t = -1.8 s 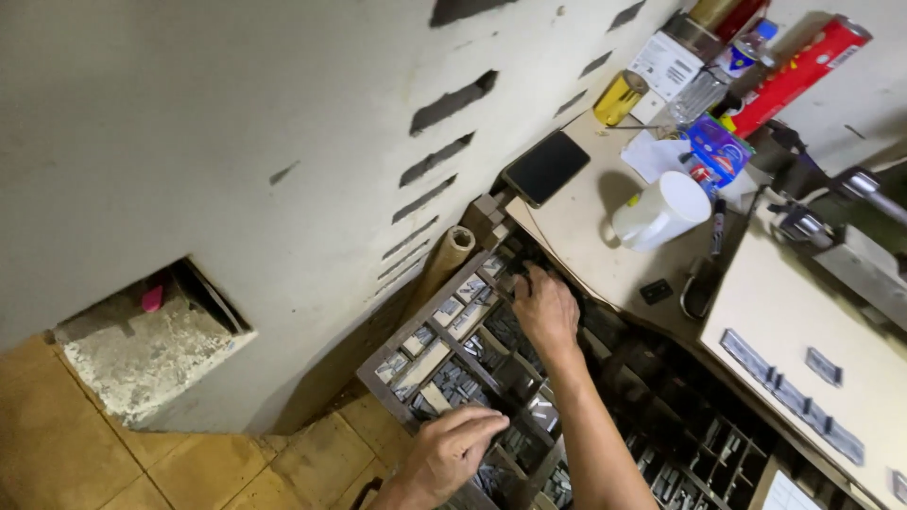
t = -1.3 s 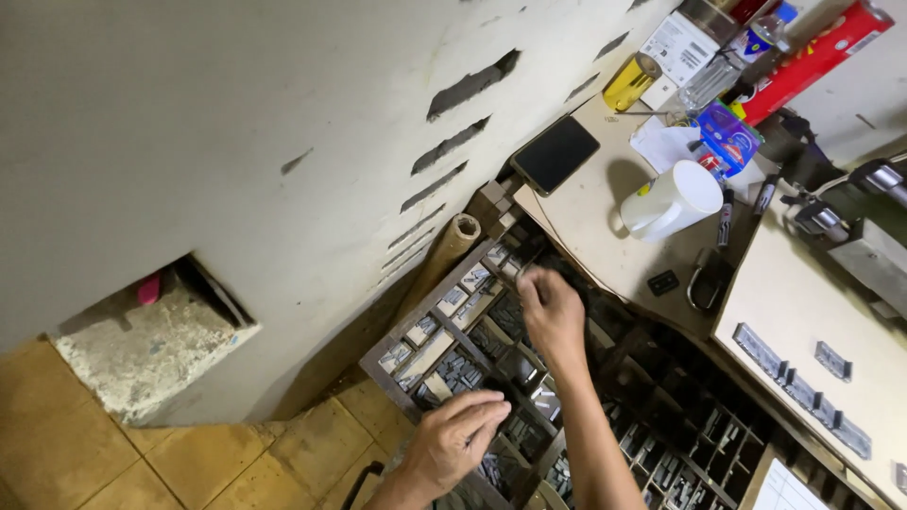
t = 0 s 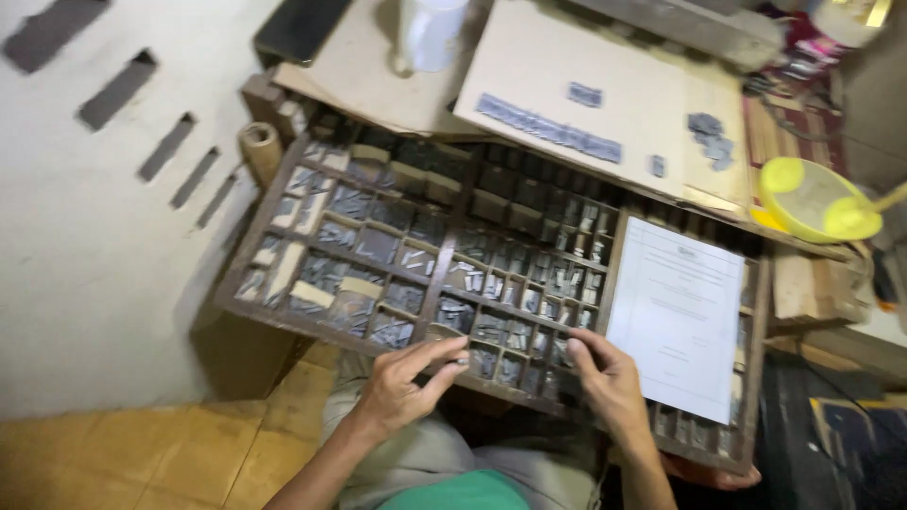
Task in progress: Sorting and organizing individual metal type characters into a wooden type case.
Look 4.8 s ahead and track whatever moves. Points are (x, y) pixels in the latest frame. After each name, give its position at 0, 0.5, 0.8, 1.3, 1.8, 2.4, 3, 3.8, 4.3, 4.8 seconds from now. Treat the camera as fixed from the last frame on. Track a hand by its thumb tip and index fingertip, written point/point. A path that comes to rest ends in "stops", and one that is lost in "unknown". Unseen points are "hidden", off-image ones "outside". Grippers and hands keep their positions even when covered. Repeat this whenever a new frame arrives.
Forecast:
short line of metal type: (462, 356) (462, 357) (441, 352) (448, 349) (449, 348) hidden hidden (479, 357) (511, 360) (475, 338)
left hand: (461, 369)/(463, 340) (462, 374)/(461, 345) (438, 360)/(444, 346) (444, 361)/(449, 346) (447, 361)/(452, 344) (410, 327)/(416, 323) (427, 336)/(431, 323) (473, 369)/(479, 350) (493, 367)/(507, 350) (439, 314)/(444, 298)
right hand: (569, 345)/(562, 333) (541, 358)/(538, 344) (565, 353)/(559, 347) (546, 308)/(553, 304) (549, 309)/(551, 310) (556, 325)/(552, 331) (558, 305)/(567, 323) (547, 359)/(542, 345) (529, 358)/(517, 359) (497, 255)/(496, 251)

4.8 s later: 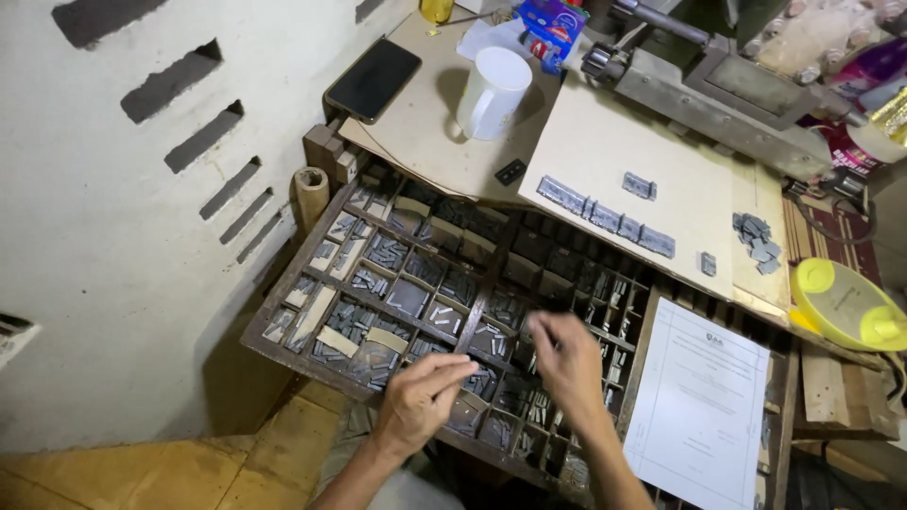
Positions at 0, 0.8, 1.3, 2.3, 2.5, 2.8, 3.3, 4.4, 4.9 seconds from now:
short line of metal type: (504, 413) (449, 369) (484, 401) hidden hidden hidden hidden hidden (484, 443)
left hand: (466, 380)/(474, 364) (454, 373)/(456, 348) (483, 410)/(484, 394) outside/(484, 503) outside/(481, 498) (444, 490)/(463, 476) (443, 467)/(449, 458) (445, 474)/(449, 456) (482, 458)/(487, 434)
right hand: (530, 326)/(527, 320) (543, 317)/(536, 316) (564, 413)/(559, 390) (474, 414)/(482, 406) (464, 399)/(479, 401) (464, 402)/(478, 399) (499, 414)/(492, 416) (464, 415)/(460, 412) (523, 447)/(519, 433)

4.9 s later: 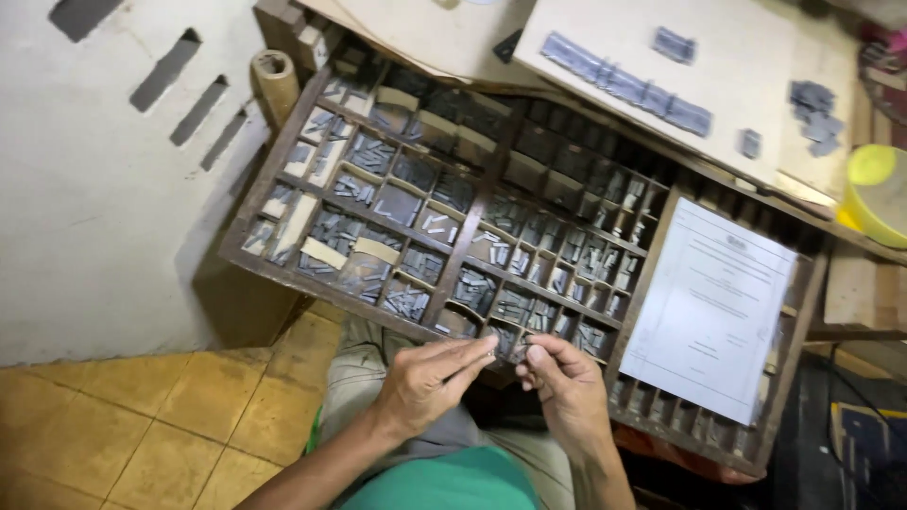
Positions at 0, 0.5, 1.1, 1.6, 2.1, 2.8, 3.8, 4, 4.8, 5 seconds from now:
short line of metal type: (490, 350) (523, 372) (532, 374) (531, 379) (539, 381) hidden hidden hidden (743, 58) (743, 58)
left hand: (488, 364)/(493, 341) (520, 377)/(526, 353) (522, 381)/(533, 353) (531, 385)/(535, 352) (523, 385)/(534, 362) (562, 410)/(561, 367) (506, 337)/(515, 282) (447, 286)/(442, 239) (443, 283)/(443, 248) (443, 283)/(445, 253)
right hand: (531, 354)/(528, 340) (550, 370)/(545, 361) (542, 386)/(548, 356) (543, 387)/(534, 379) (542, 386)/(533, 390) (546, 390)/(546, 380) (613, 325)/(615, 329) (788, 152)/(805, 158) (879, 114)/(849, 132) (834, 138)/(834, 133)

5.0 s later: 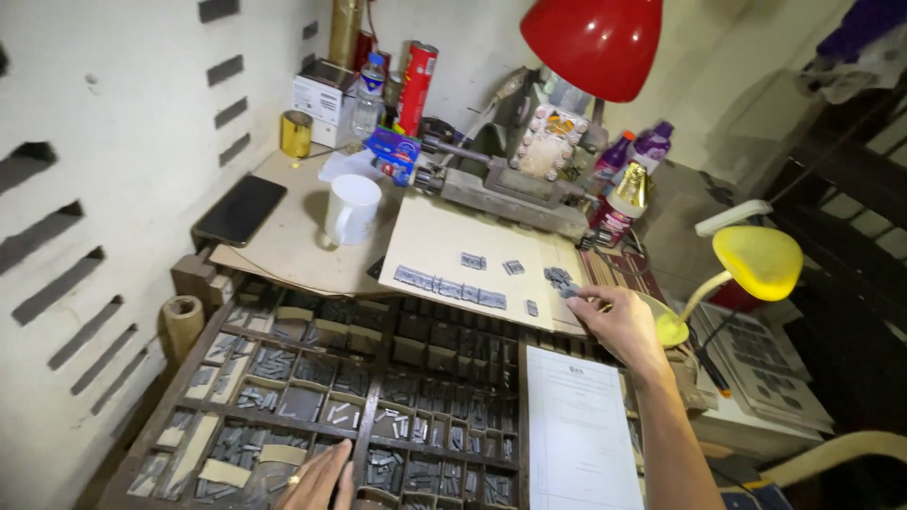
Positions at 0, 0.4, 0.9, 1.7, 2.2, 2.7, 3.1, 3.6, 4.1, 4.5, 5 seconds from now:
short line of metal type: (513, 266) (513, 266) hidden hidden hidden (492, 262) (490, 262) (486, 259) stops
thin metal spacer: (568, 293) (526, 262) (487, 253) (507, 264) (493, 262) hidden hidden hidden hidden hidden hidden
right hand: (570, 301)/(574, 297) (533, 265)/(522, 262) (486, 255)/(485, 261) (511, 271)/(514, 275) (499, 266)/(500, 272) (487, 275)/(485, 253) (484, 272)/(480, 263) (473, 264)/(475, 252) (568, 269)/(560, 276) (582, 300)/(582, 304) (579, 300)/(581, 300)

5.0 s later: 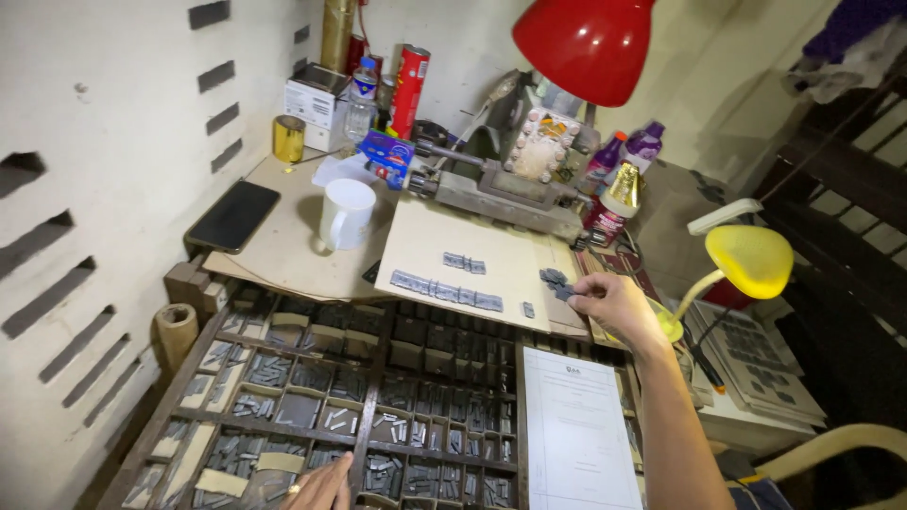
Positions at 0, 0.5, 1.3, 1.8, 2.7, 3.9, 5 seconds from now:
thin metal spacer: (565, 293) (492, 264) hidden hidden (482, 267) stops
right hand: (572, 303)/(574, 303) (492, 265)/(493, 268) (464, 278)/(464, 257) (461, 274)/(460, 259) (501, 257)/(487, 251) (483, 495)/(475, 497) (478, 497)/(469, 497)

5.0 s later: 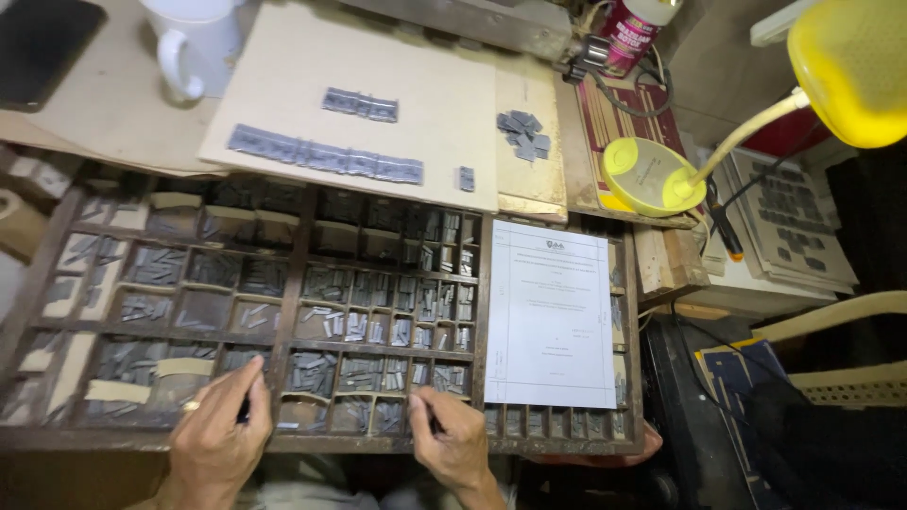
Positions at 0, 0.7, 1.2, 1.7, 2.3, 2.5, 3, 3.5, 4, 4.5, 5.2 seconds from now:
small metal type piece: hidden hidden hidden (75, 324) (232, 373) (238, 368) (194, 358) (192, 362) (186, 365) (287, 408) (294, 415)
small metal type piece: hidden hidden hidden hidden hidden hidden hidden hidden (250, 266) (371, 386) (319, 406)
left hand: (254, 378)/(259, 361) (255, 440)/(244, 462) (247, 454)/(250, 459) (221, 441)/(235, 441) (221, 396)/(200, 373) (221, 388)/(218, 364) (203, 369)/(189, 354) (200, 371)/(182, 355) (192, 379)/(183, 361) (289, 420)/(280, 404) (284, 425)/(281, 410)
right hand: (413, 403)/(406, 401) (120, 333)/(131, 316) (80, 314)/(88, 300) (80, 333)/(92, 315) (256, 369)/(256, 375) (249, 353)/(259, 367) (238, 243)/(244, 227) (266, 244)/(253, 249) (250, 274)/(257, 272) (378, 391)/(376, 380) (322, 410)/(307, 405)

